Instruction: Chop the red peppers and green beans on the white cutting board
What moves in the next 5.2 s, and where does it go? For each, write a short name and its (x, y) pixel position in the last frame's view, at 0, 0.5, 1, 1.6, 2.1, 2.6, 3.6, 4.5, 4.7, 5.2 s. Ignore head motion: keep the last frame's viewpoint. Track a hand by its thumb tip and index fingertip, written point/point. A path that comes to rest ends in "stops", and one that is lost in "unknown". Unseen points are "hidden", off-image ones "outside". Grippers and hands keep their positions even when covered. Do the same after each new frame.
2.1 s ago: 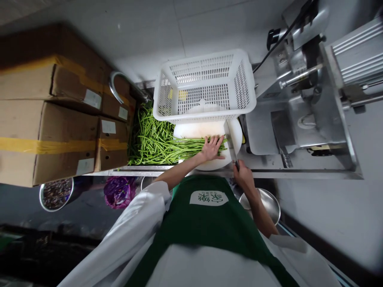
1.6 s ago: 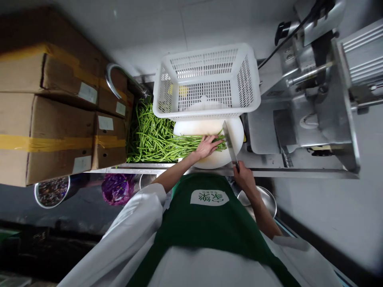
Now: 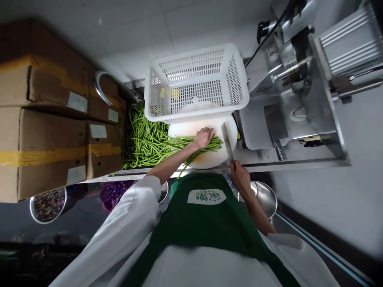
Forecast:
steel cleaver: (228, 144) (224, 141) (225, 143) (222, 142) (220, 142) (221, 147) (220, 144) (219, 143) (218, 145) (216, 140)
left hand: (215, 136)/(214, 132) (216, 145)/(216, 138) (215, 144)/(217, 140) (215, 145)/(218, 140) (215, 144)/(217, 140) (214, 144)/(216, 140) (208, 142)/(207, 135) (211, 144)/(212, 140) stops
right hand: (232, 165)/(232, 165) (230, 159)/(231, 158) (230, 161)/(232, 160) (229, 160)/(229, 158) (226, 161)/(227, 157) (229, 170)/(229, 167) (224, 165)/(226, 163) (226, 163)/(227, 162) (225, 165)/(227, 165) (223, 159)/(225, 158)

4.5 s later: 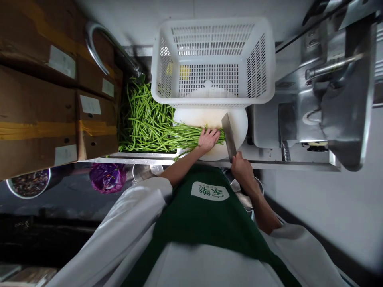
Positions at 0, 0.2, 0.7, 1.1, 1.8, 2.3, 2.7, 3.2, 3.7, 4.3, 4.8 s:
steel cleaver: (229, 137) (228, 139) (226, 133) (223, 130) (221, 133) (220, 131) (221, 133) (219, 133) (215, 129) stops
left hand: (219, 137)/(220, 132) (219, 137)/(222, 133) (219, 137)/(222, 133) (219, 136)/(220, 133) (218, 135)/(218, 133) (210, 137)/(208, 128) (210, 137)/(209, 129) (210, 137)/(209, 129) (207, 146)/(205, 127) (211, 140)/(206, 125) (205, 145)/(204, 139)
right hand: (234, 158)/(235, 158) (233, 161)/(234, 160) (231, 154)/(232, 153) (229, 152)/(230, 151) (225, 154)/(226, 152) (223, 152)/(225, 149) (225, 155)/(226, 154) (223, 154)/(225, 153) (220, 150)/(221, 148) stops

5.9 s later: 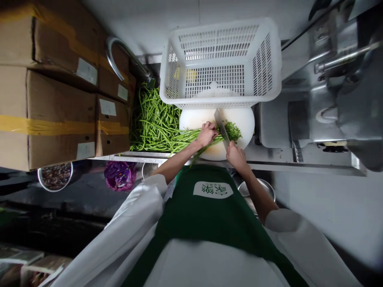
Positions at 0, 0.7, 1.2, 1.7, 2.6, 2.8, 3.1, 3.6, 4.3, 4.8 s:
steel cleaver: (222, 128) (222, 128) (223, 127) (222, 127) (224, 131) (221, 133) (221, 131) (221, 130) (220, 131) (221, 135)
left hand: (217, 135)/(217, 137) (212, 134)/(210, 137) (206, 133)/(205, 136) (160, 184)/(162, 181) (210, 143)/(211, 135) (211, 141)/(212, 140) (217, 136)/(216, 132) (216, 140)/(216, 130) (211, 134)/(207, 126) (212, 135)/(209, 127)
right hand: (228, 148)/(229, 146) (229, 147)/(230, 146) (229, 148)/(230, 146) (229, 148)/(231, 146) (230, 151)/(230, 149) (228, 152)/(228, 150) (228, 152)/(229, 148) (228, 151)/(229, 148) (227, 152)/(229, 149) (228, 157)/(229, 154)

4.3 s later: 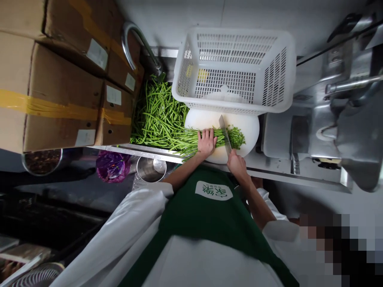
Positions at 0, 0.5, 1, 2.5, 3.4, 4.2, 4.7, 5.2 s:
steel cleaver: (226, 136) (226, 140) (226, 134) (227, 142) (221, 133) (217, 135) (217, 134) (221, 135)
left hand: (216, 138)/(213, 129) (217, 138)/(214, 131) (216, 139)/(218, 133) (215, 139)/(218, 134) (215, 139)/(217, 134) (214, 138)/(215, 134) (208, 150)/(206, 131) (215, 141)/(212, 130)
right hand: (231, 157)/(232, 154) (231, 162)/(232, 160) (230, 156)/(232, 155) (233, 165)/(234, 165) (226, 155)/(227, 154) (223, 156)/(223, 155) (224, 153)/(225, 152) (226, 157)/(226, 154)

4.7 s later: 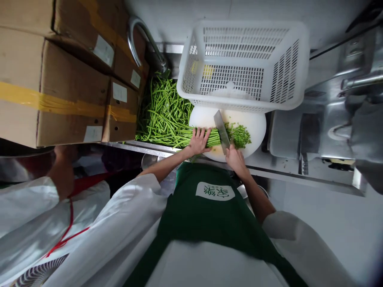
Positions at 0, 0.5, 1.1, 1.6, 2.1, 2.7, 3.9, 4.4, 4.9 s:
steel cleaver: (222, 132) (226, 132) (228, 137) (226, 133) (222, 130) (221, 131) (227, 131) (227, 132) (222, 127)
left hand: (212, 147)/(210, 128) (220, 138)/(217, 127) (218, 137)/(220, 132) (218, 136)/(219, 131) (217, 136)/(219, 131) (216, 135)/(217, 131) (219, 142)/(217, 125) (217, 132)/(217, 129) (218, 132)/(218, 129)
right hand: (228, 151)/(229, 150) (230, 155)/(230, 151) (232, 159)/(234, 158) (233, 156)/(235, 155) (229, 151)/(230, 150) (228, 152)/(229, 151) (233, 151)/(234, 150) (233, 152)/(235, 151) (231, 148)/(231, 148)

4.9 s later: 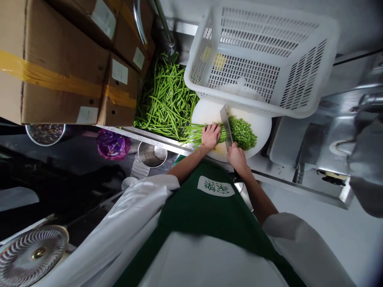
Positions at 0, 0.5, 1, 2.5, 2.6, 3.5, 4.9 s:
steel cleaver: (226, 127) (224, 126) (221, 126) hidden (218, 131) (223, 128) (224, 133)
left hand: (221, 132)/(221, 128) (221, 132)/(222, 127) (220, 131)/(220, 128) (213, 146)/(219, 130) (218, 143)/(219, 128) (219, 131)/(219, 131) (217, 132)/(218, 130)

